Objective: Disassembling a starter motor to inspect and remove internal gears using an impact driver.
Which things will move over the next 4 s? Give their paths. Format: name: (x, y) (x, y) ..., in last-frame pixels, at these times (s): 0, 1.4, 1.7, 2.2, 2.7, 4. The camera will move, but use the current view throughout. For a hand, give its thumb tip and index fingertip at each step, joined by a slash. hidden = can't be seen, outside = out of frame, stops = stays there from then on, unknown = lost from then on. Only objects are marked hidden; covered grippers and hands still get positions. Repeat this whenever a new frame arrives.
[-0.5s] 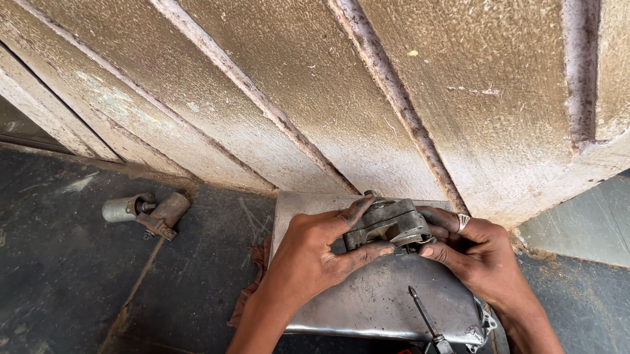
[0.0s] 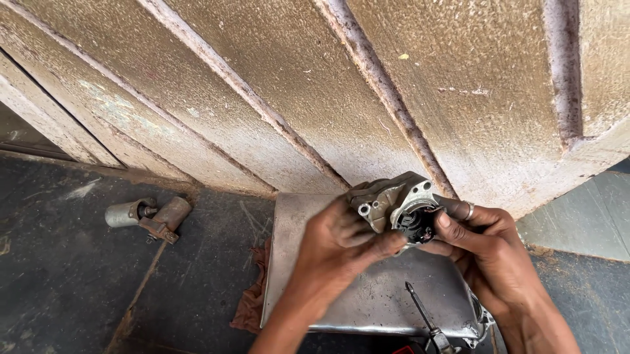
starter motor gear housing: (399, 208) (333, 194) (349, 202) (360, 210) (380, 219) (381, 216)
left hand: (407, 248)/(377, 192) (338, 197)/(332, 182) (351, 207)/(343, 186) (365, 212)/(360, 191) (405, 253)/(390, 193) (406, 250)/(387, 184)
right hand: (438, 218)/(425, 211) (487, 276)/(481, 261) (443, 315)/(452, 309) (448, 305)/(456, 302) (495, 271)/(488, 265) (405, 245)/(417, 244)

